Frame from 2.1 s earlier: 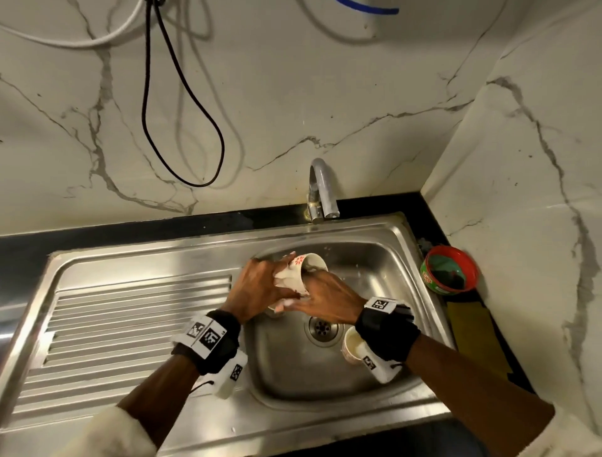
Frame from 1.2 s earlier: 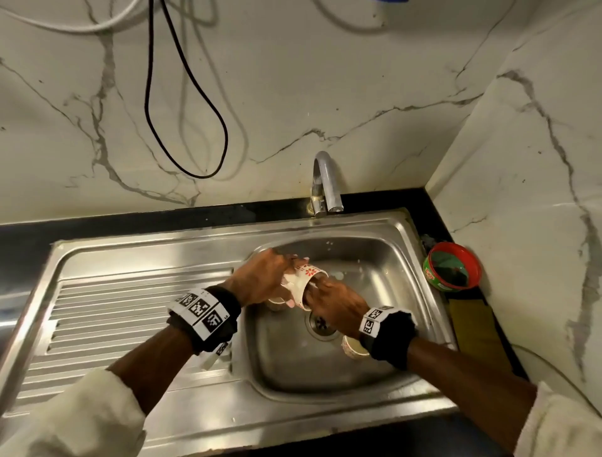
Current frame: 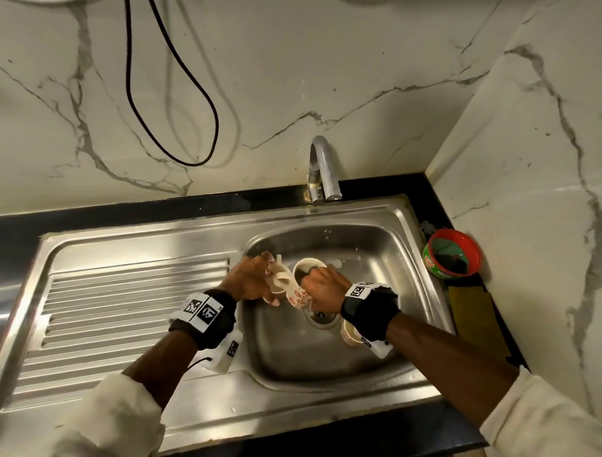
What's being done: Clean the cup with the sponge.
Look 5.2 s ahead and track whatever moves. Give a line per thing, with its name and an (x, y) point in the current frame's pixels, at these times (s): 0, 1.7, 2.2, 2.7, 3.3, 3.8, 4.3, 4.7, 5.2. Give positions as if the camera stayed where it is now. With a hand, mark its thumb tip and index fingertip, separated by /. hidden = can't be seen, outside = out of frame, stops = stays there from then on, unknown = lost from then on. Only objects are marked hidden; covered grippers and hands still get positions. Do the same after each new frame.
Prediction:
white mug with red flower pattern: (301, 282) (283, 313) stops
white mug with red flower pattern: (351, 335) (362, 321) (343, 299) (323, 279) (312, 274) (329, 278) (314, 278) (306, 265) (308, 252)
yellow and green sponge: hidden (371, 300) (353, 286) (318, 246) (299, 243) (305, 252) (326, 249) (316, 255) (317, 229)
left hand: (279, 303)/(276, 272) (362, 324)/(344, 320) (330, 295)/(328, 295) (301, 253)/(298, 260) (297, 251)/(310, 254) (302, 248)/(314, 252) (302, 251)/(307, 261) (300, 242)/(308, 252) (302, 235)/(307, 244)
right hand: (316, 313)/(311, 295) (367, 298)/(379, 289) (347, 275)/(360, 281) (317, 237)/(319, 242) (292, 237)/(302, 239) (298, 254)/(297, 241) (315, 256)/(317, 241) (315, 229)/(322, 232) (311, 224)/(313, 219)

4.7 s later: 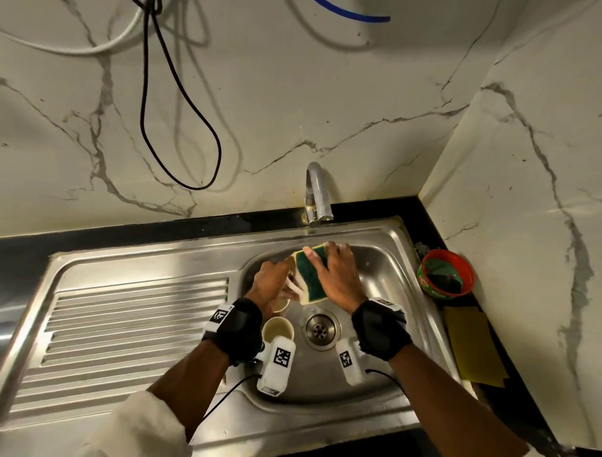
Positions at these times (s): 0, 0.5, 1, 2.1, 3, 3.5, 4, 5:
white mug with red flower pattern: (297, 281) (301, 268) (300, 269) (305, 279) (315, 273) (308, 273) (317, 289) (303, 268)
yellow and green sponge: (311, 273) (311, 248) (318, 245) (310, 250) (336, 254) (315, 244) (306, 256) (326, 237)
left hand: (296, 261)/(304, 271) (297, 255)/(303, 263) (298, 255)/(303, 263) (297, 258)/(305, 258) (291, 254)/(302, 258) (314, 257)/(313, 264) (308, 278)/(315, 281) (289, 255)/(299, 259)
right hand: (309, 248)/(317, 252) (306, 243)/(309, 239) (304, 240)/(317, 243) (303, 253)/(306, 245) (317, 252)/(315, 259) (293, 286)/(303, 249) (311, 246)/(306, 269) (329, 233)/(317, 240)

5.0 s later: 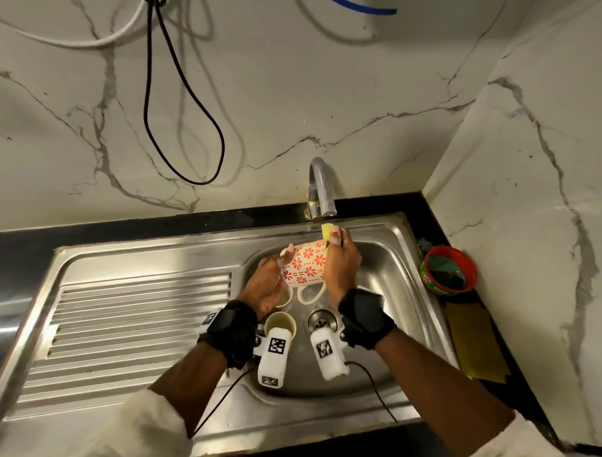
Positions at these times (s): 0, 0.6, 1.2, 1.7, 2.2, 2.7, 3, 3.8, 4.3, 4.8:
white mug with red flower pattern: (306, 264) (319, 267) (302, 249) (303, 261) (303, 265) (305, 249) (313, 245) (302, 286) (307, 282) (309, 274)
yellow and green sponge: (329, 233) (327, 230) (325, 228) (326, 232) (326, 237) (336, 248) (346, 256) (333, 238) (316, 260) (323, 259)
left hand: (292, 250)/(302, 255) (304, 256)/(312, 262) (287, 240)/(298, 245) (289, 250)/(299, 252) (288, 255)/(299, 256) (297, 251)/(307, 252) (300, 248)/(312, 246) (304, 298)/(314, 289) (310, 309)/(310, 266) (312, 299)/(309, 252)
right hand: (333, 228)/(320, 236) (326, 248)/(307, 259) (319, 229)/(325, 222) (323, 235)/(326, 228) (328, 228)/(324, 238) (331, 227)/(320, 250) (361, 242)/(340, 247) (339, 211)/(327, 230) (311, 256)/(317, 248) (326, 268)/(320, 251)

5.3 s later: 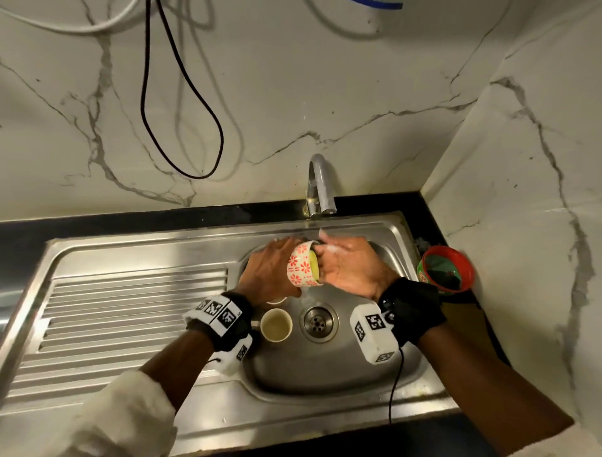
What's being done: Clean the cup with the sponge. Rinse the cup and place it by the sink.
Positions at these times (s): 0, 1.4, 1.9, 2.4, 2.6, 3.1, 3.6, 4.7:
white mug with red flower pattern: (302, 265) (306, 257) (296, 248) (322, 267) (350, 272) (363, 274) (318, 276) (321, 251)
yellow and green sponge: (314, 265) (319, 263) (324, 234) (363, 243) (416, 250) (426, 260) (436, 270) (436, 270)
left hand: (306, 295)/(304, 240) (312, 282)/(297, 234) (310, 273)/(289, 231) (331, 294)/(315, 252) (359, 301)/(342, 262) (374, 302)/(355, 266) (320, 298)/(329, 269) (320, 201)/(315, 205)
right hand: (313, 236)/(289, 250) (282, 244)/(283, 241) (319, 235)/(314, 226) (355, 241)/(362, 238) (410, 256)/(430, 245) (394, 256)/(414, 249) (325, 243)/(328, 252) (331, 247)/(336, 261)

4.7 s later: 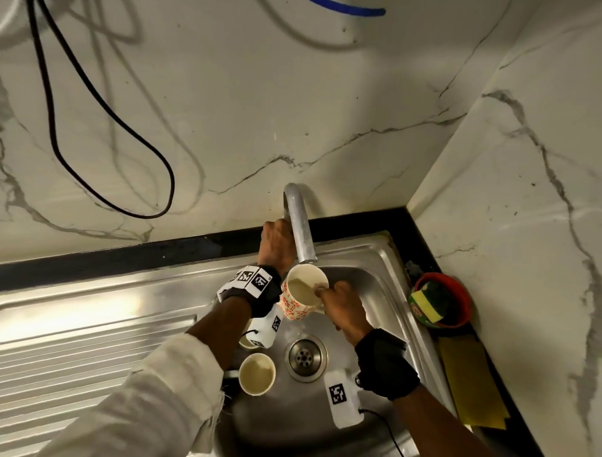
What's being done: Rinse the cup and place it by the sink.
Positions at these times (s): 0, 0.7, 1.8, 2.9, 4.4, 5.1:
white mug with red flower pattern: (303, 291) (311, 304) (301, 299) (272, 315) (304, 301) (307, 295)
left hand: (298, 233)/(293, 237) (295, 262)/(294, 268) (284, 237)/(285, 244) (283, 328)/(263, 303) (287, 321)/(289, 291) (283, 269)/(301, 279)
right hand: (314, 287)/(320, 301) (326, 299)/(333, 304) (312, 289)/(319, 303) (285, 269)/(278, 275) (306, 318)/(306, 313) (324, 283)/(296, 298)

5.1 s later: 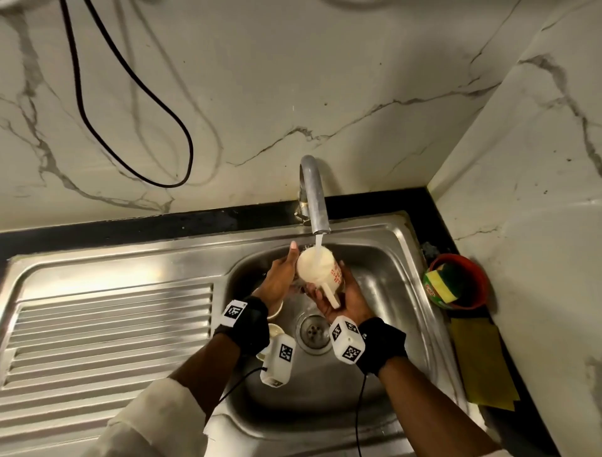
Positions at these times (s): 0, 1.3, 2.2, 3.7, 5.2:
white mug with red flower pattern: (320, 269) (311, 272) (307, 285) (298, 283) (327, 296)
left hand: (297, 242)/(315, 253) (293, 239)/(306, 263) (315, 289)/(306, 265) (300, 235)/(306, 250) (299, 254)/(323, 271)
right hand: (338, 259)/(309, 272) (303, 289)/(310, 286) (311, 251)/(317, 262) (313, 271)/(312, 266) (344, 281)/(336, 281)

